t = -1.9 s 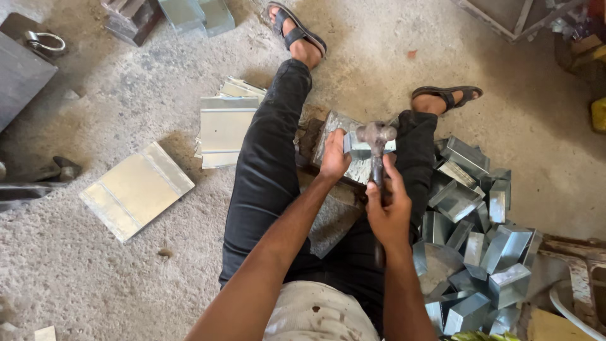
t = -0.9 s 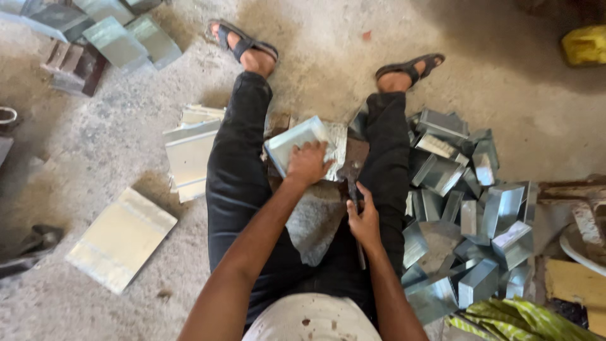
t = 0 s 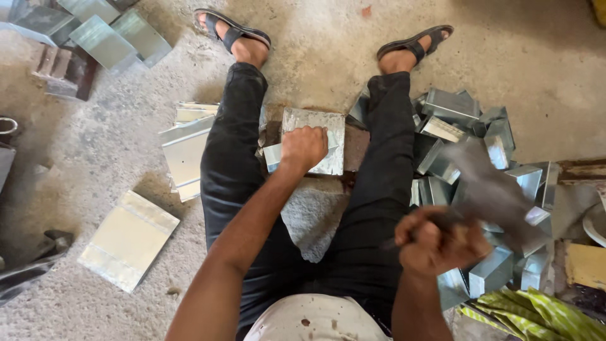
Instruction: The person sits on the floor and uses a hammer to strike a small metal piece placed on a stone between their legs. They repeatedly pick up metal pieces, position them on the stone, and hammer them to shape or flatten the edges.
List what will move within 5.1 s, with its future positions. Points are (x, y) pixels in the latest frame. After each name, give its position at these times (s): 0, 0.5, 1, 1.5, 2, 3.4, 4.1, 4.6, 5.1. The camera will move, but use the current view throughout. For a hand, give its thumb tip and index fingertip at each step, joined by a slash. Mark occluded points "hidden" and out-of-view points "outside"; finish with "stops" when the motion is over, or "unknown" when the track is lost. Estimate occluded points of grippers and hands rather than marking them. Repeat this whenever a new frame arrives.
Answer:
ball-peen hammer: (464, 208) (394, 161) (356, 202) (391, 183) (326, 172) (348, 167) (347, 183) (347, 183) (350, 161)
folded sheet-metal tray: (298, 152) (291, 156) (295, 148) (331, 131) (328, 129) (301, 165) (293, 148) (281, 139) (303, 166)
left hand: (325, 131)/(316, 140) (323, 133)/(315, 145) (309, 126)/(306, 129) (303, 134)/(305, 132) (300, 130)/(307, 140) (337, 168)/(305, 129) (288, 167)/(269, 144) (295, 127)/(301, 119) (296, 146)/(316, 134)
right hand: (433, 226)/(476, 220) (382, 184)/(396, 165) (349, 212)/(361, 188) (374, 213)/(389, 200) (328, 191)/(331, 166) (345, 175)/(353, 155) (338, 193)/(352, 175) (340, 192)/(354, 177) (343, 170)/(356, 152)

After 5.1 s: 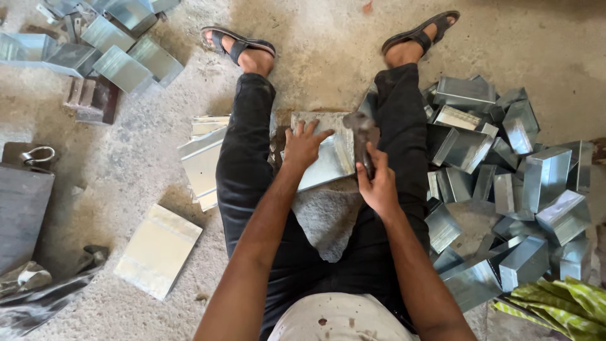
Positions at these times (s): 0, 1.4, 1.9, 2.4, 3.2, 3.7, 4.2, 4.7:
ball-peen hammer: (365, 152) (358, 172) (348, 190) (319, 150) (367, 152) (359, 156) (368, 187) (419, 172)
folded sheet-metal tray: (320, 161) (309, 153) (331, 132) (336, 134) (334, 134) (306, 153) (300, 137) (301, 153)
left hand: (312, 141)/(331, 128) (324, 135)/(322, 136) (312, 146)/(300, 126) (318, 148)/(310, 132) (316, 150)/(309, 132) (324, 141)/(323, 139) (325, 157)/(317, 147) (324, 128)/(316, 139)
right hand: (358, 161)/(369, 142) (355, 175)/(363, 155) (351, 214)/(356, 186) (319, 174)/(322, 146) (365, 169)/(372, 147) (360, 167)/(366, 147) (361, 197)/(371, 180) (400, 201)/(428, 180)

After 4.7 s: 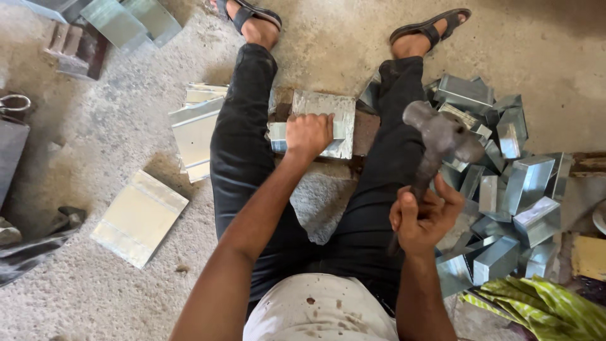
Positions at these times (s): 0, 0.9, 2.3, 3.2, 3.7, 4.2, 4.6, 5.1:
ball-peen hammer: (428, 166) (382, 188) (361, 179) (350, 170) (353, 163) (351, 162) (347, 180) (348, 181)
folded sheet-metal tray: (305, 137) (338, 119) (314, 113) (336, 131) (337, 130) (204, 80) (135, 26) (135, 26)
left hand: (332, 114)/(321, 125) (303, 111)/(309, 126) (294, 97)/(304, 67) (364, 97)/(364, 91) (360, 109)/(365, 86) (197, 110)/(196, 99) (236, 100)/(254, 87) (256, 145)/(265, 143)
right hand: (406, 192)/(436, 174) (373, 219)/(392, 197) (352, 188)/(367, 175) (338, 159)/(347, 146) (348, 162)/(358, 148) (343, 172)/(354, 160) (343, 185)/(351, 172) (432, 233)/(440, 232)

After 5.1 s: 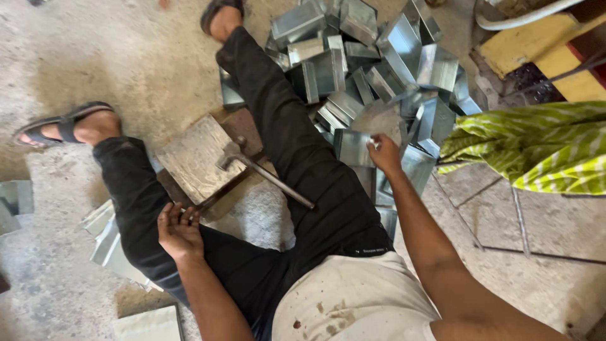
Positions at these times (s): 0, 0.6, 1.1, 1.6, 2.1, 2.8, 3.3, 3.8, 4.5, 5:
ball-peen hammer: (260, 170) (260, 170) (282, 178) (272, 155) (265, 157) (274, 155) (288, 93) (258, 108) (276, 147) (224, 121)
folded sheet-metal tray: (409, 172) (363, 142) (190, 186) (176, 192) (189, 200) (188, 194) (169, 193) (167, 198) (158, 199) (171, 172)
left hand: (162, 217)/(170, 206) (172, 210)/(176, 201) (172, 208)/(164, 202) (223, 191)/(220, 175) (206, 161)/(195, 137) (200, 154)/(205, 136) (196, 150)/(194, 147) (195, 151)/(193, 148) (188, 155)/(185, 149) (200, 161)/(182, 154)
right hand: (366, 142)/(372, 134) (367, 141)/(370, 135) (253, 174)/(246, 168) (267, 170)/(263, 162) (266, 182)/(258, 159) (273, 177)/(265, 157) (281, 153)/(279, 112) (256, 142)/(247, 111) (275, 178)/(268, 152) (230, 209)/(207, 170)

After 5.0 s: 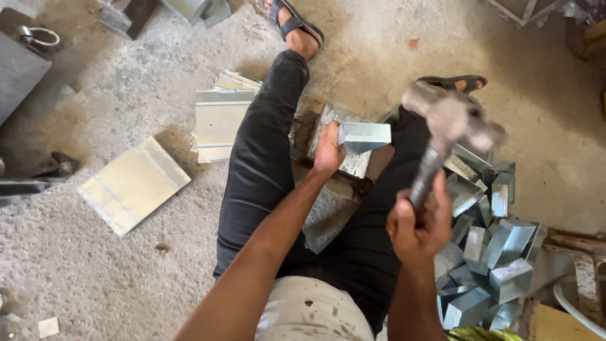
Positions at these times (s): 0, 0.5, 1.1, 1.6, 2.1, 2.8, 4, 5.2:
ball-peen hammer: (434, 156) (375, 143) (426, 146) (395, 165) (384, 190) (387, 204) (406, 161) (403, 176)
folded sheet-metal tray: (365, 136) (365, 133) (327, 141) (333, 144) (334, 131) (329, 145) (365, 137) (322, 147)
left hand: (339, 143)/(340, 128) (340, 145)/(341, 128) (348, 135)/(350, 131) (346, 134)/(348, 130) (350, 158)/(342, 153) (360, 131)/(348, 137) (337, 129)/(339, 136) (354, 127)/(343, 138)
right hand: (403, 201)/(434, 172) (365, 181)/(379, 155) (410, 189)/(427, 168) (386, 186)/(398, 169) (377, 209)/(386, 194) (380, 219)/(391, 200) (393, 208)/(409, 190) (392, 206)/(404, 193)

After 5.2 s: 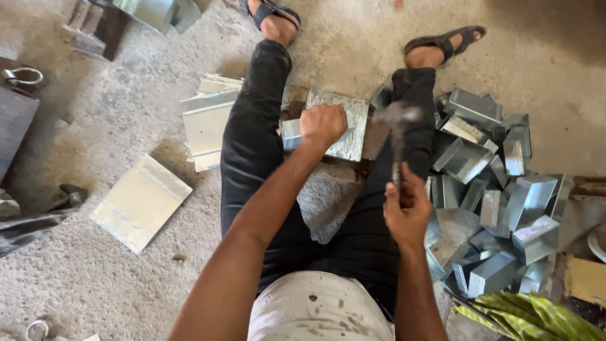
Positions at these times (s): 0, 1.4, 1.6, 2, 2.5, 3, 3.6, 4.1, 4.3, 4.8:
ball-peen hammer: (398, 152) (374, 171) (368, 161) (369, 164) (372, 159) (379, 157) (398, 173) (401, 158) (404, 150) (416, 160)
folded sheet-metal tray: (312, 132) (309, 112) (312, 130) (320, 144) (328, 155) (329, 155) (324, 144) (322, 145) (323, 144) (360, 129)
left hand: (342, 106)/(333, 119) (329, 128)/(330, 124) (334, 118)/(331, 104) (339, 133)/(351, 122) (330, 141)/(355, 124) (329, 144)/(352, 127) (346, 132)/(345, 131) (345, 131)/(343, 131) (346, 131)/(343, 133) (334, 132)/(331, 109)
right hand: (389, 185)/(400, 169) (366, 179)/(382, 162) (359, 179)/(375, 161) (361, 182)/(377, 165) (368, 154)/(372, 144) (376, 166)/(390, 145) (393, 176)/(410, 155) (393, 160)/(408, 132) (393, 157)/(412, 131) (405, 182)/(434, 146)

